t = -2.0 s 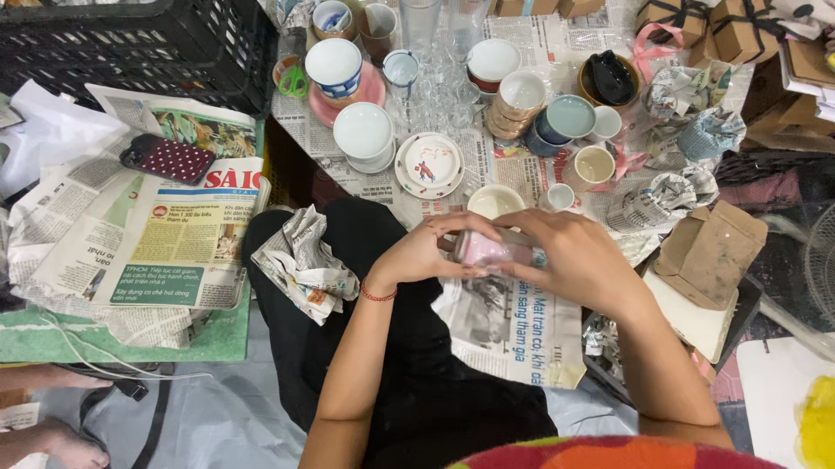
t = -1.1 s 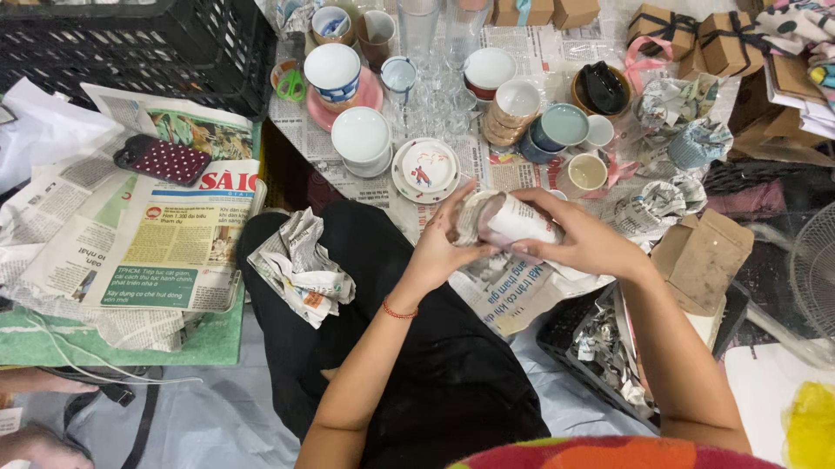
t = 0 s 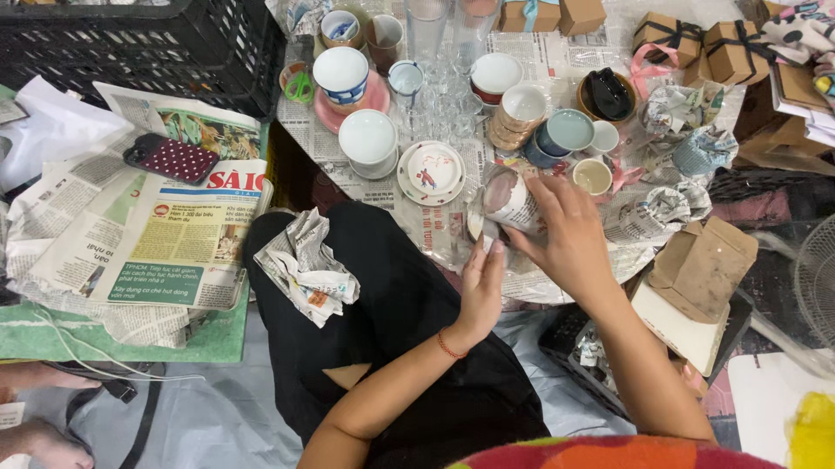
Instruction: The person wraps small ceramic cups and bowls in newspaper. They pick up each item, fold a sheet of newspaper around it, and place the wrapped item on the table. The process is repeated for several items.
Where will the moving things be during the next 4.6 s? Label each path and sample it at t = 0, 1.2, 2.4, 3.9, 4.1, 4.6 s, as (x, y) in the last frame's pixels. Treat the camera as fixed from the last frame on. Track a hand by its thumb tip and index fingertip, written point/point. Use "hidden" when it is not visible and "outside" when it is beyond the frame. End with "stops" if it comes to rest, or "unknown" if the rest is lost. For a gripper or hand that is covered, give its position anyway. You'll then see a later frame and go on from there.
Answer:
small pink cup: (509, 199) (493, 213) (518, 207) hidden hidden hidden
newspaper sheet with blue headline: (517, 219) (502, 220) (521, 226) (450, 244) stops
left hand: (498, 247)/(505, 230) (481, 248)/(495, 221) (488, 260)/(489, 226) (430, 215)/(455, 217) (428, 215)/(453, 216) (413, 212)/(439, 209)
right hand: (509, 230)/(532, 176) (507, 250)/(498, 194) (519, 266)/(552, 199) (468, 269)/(476, 251) (464, 275)/(477, 272) (462, 315)/(476, 288)

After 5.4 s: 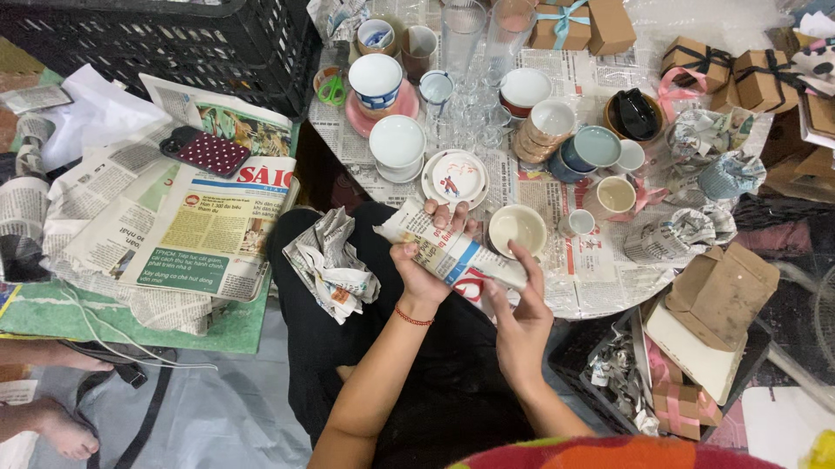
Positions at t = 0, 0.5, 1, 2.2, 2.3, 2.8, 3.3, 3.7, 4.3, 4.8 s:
newspaper sheet with blue headline: (450, 250) (453, 251) (457, 252) (469, 247) (469, 247) (467, 246) (477, 244) (478, 247) (481, 249) (492, 258)
left hand: (415, 247)/(431, 212) (437, 258)/(448, 220) (434, 251)/(447, 216) (449, 243)/(470, 220) (449, 240)/(471, 219) (444, 235)/(467, 219) (457, 237)/(479, 220) (460, 240)/(482, 223) (474, 251)/(490, 227) (490, 258)/(503, 236)
right hand: (488, 287)/(488, 269) (480, 269)/(485, 249) (492, 278)/(536, 259) (488, 266)/(506, 262) (486, 264)/(505, 262) (471, 285)/(481, 276) (485, 268)/(511, 264) (484, 277)/(495, 270) (501, 263)/(524, 251) (511, 275)/(520, 243)

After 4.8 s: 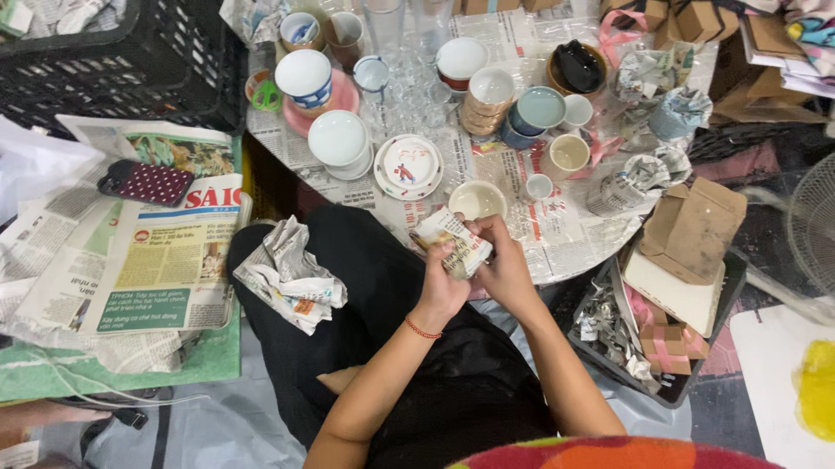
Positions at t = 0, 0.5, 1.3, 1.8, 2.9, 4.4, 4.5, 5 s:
newspaper sheet with blue headline: (453, 242) (469, 245) (474, 250) (522, 249) (644, 128) (622, 148) stops
crumpled newspaper sheet: (308, 296) (308, 296) (308, 296) (308, 296) (308, 296) (308, 296) (308, 296) (294, 306)
left hand: (450, 244)/(461, 218) (466, 238)/(480, 224) (484, 248)/(466, 206) (509, 251)/(503, 217) (537, 234)/(536, 197) (470, 184)/(469, 182) (458, 179)/(456, 180) (297, 231)/(287, 212)
right hand: (475, 256)/(477, 223) (482, 258)/(495, 239) (476, 273)/(501, 243) (520, 272)/(540, 240) (643, 151)/(651, 109) (499, 198)/(500, 182) (491, 203)/(491, 188) (325, 266)/(320, 240)

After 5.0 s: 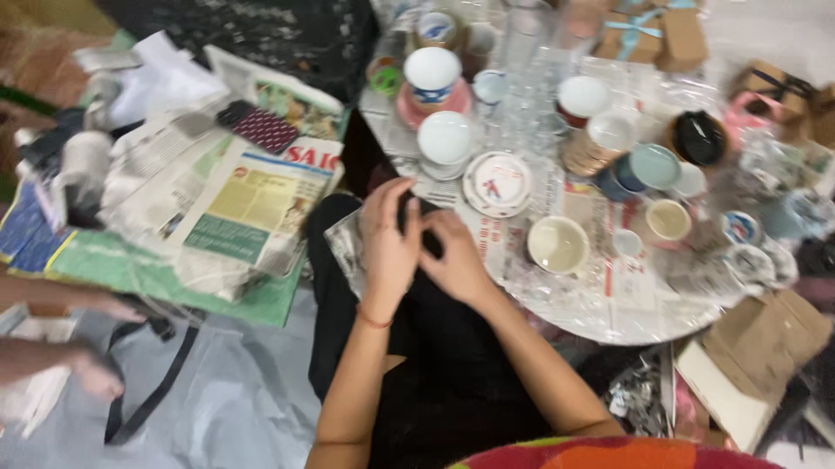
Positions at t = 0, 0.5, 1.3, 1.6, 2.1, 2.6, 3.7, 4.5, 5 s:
newspaper sheet with red masthead and green panel: (347, 248) (372, 235) (514, 176) (497, 185) (512, 222) (561, 242) (584, 239) (563, 278) (567, 260)
crumpled newspaper sheet: (378, 273) (372, 277) (384, 252) (391, 261) (383, 244) stops
left hand: (417, 206)/(413, 186) (346, 235)/(342, 218) (363, 226)/(360, 207) (386, 218)/(366, 192) (493, 219)/(498, 190) (552, 259)/(574, 219) (539, 272)/(533, 204) (557, 259)/(565, 226) (552, 234)/(552, 200)
right hand: (419, 246)/(424, 221) (378, 234)/(379, 225) (536, 204)/(550, 191) (523, 213)/(546, 188) (532, 243)/(550, 212) (567, 258)/(580, 250) (650, 265)/(650, 264) (631, 259)/(632, 259) (655, 238)/(655, 235)

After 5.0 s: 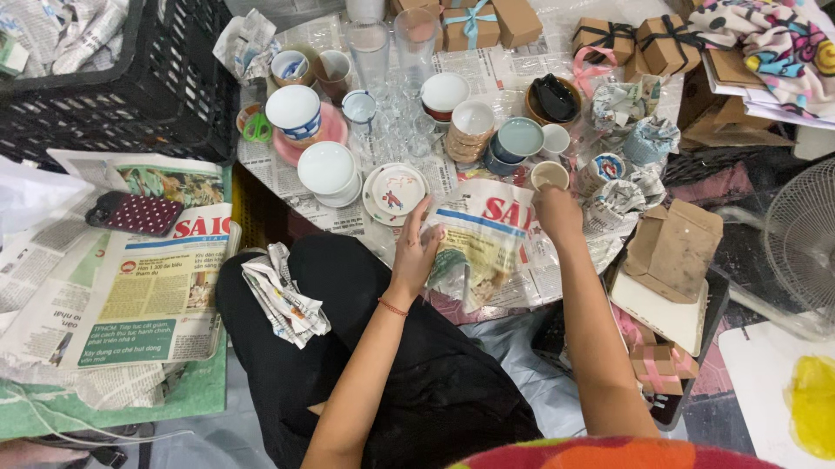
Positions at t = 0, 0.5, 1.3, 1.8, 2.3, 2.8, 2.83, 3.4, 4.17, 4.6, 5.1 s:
beige ribbed cup: (549, 179) (562, 194) (485, 226) (474, 226) (455, 230) (458, 238) (461, 241) (465, 246) (470, 220) (457, 226) hidden
newspaper sheet with red masthead and green panel: (480, 242) (463, 261) (477, 261) (484, 257) (479, 252) (467, 275) (467, 275) (491, 282) (483, 283) (461, 267) (448, 258)
left hand: (442, 228)/(430, 198) (440, 240)/(454, 215) (450, 251)/(432, 207) (447, 263)/(432, 206) (454, 261)/(434, 216) (458, 266)/(445, 220) (460, 269)/(447, 222) (464, 273)/(438, 215) (457, 266)/(461, 244) (438, 249)/(447, 233) (432, 233)/(448, 231)
right hand: (542, 196)/(542, 194) (550, 220)/(556, 211) (492, 243)/(492, 230) (489, 228)/(470, 224) (471, 240)/(458, 235) (460, 258)/(472, 192) (464, 261)/(467, 195) (477, 274)/(457, 217) (472, 245)/(474, 191) (456, 247)/(453, 205) (446, 253)/(447, 214)

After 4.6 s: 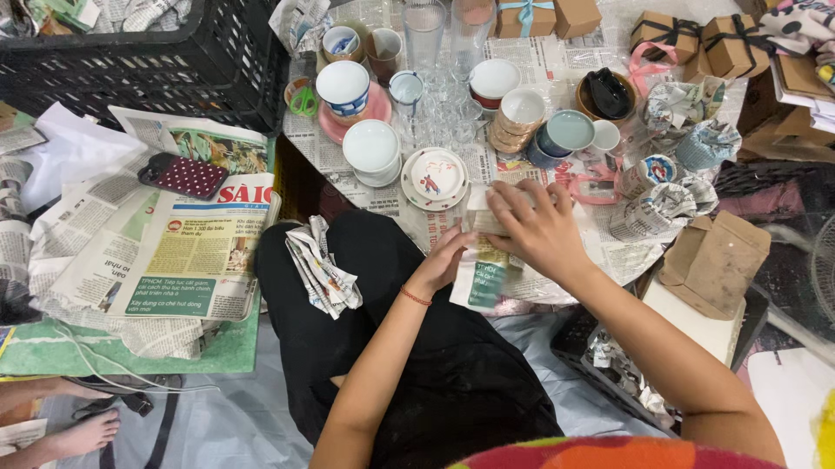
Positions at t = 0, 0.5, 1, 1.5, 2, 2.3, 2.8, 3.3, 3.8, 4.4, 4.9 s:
beige ribbed cup: (493, 216) hidden hidden hidden (493, 231) (490, 230) (490, 224) (487, 225) (486, 226) (488, 230) (485, 234)
newspaper sheet with red masthead and green panel: (493, 258) (480, 248) (488, 236) (526, 242) (524, 259) (530, 253) (530, 250) (529, 246) (529, 246) (526, 245) (521, 242)
left hand: (469, 238)/(480, 223) (466, 221)/(481, 221) (456, 220)/(473, 216) (485, 243)/(476, 215) (500, 263)/(495, 224) (495, 267)/(499, 229) (489, 264)/(488, 221) (493, 268)/(487, 216) (487, 257)/(481, 217) (486, 259)/(487, 226) (481, 263)/(488, 221)
right hand: (491, 237)/(494, 193) (480, 242)/(486, 203) (538, 229)/(541, 216) (595, 198)/(585, 173) (512, 261)/(494, 203) (512, 260)/(506, 202) (509, 258)/(507, 227) (512, 255)/(495, 243) (507, 265)/(496, 245) (504, 259)/(497, 213) (505, 260)/(491, 225)

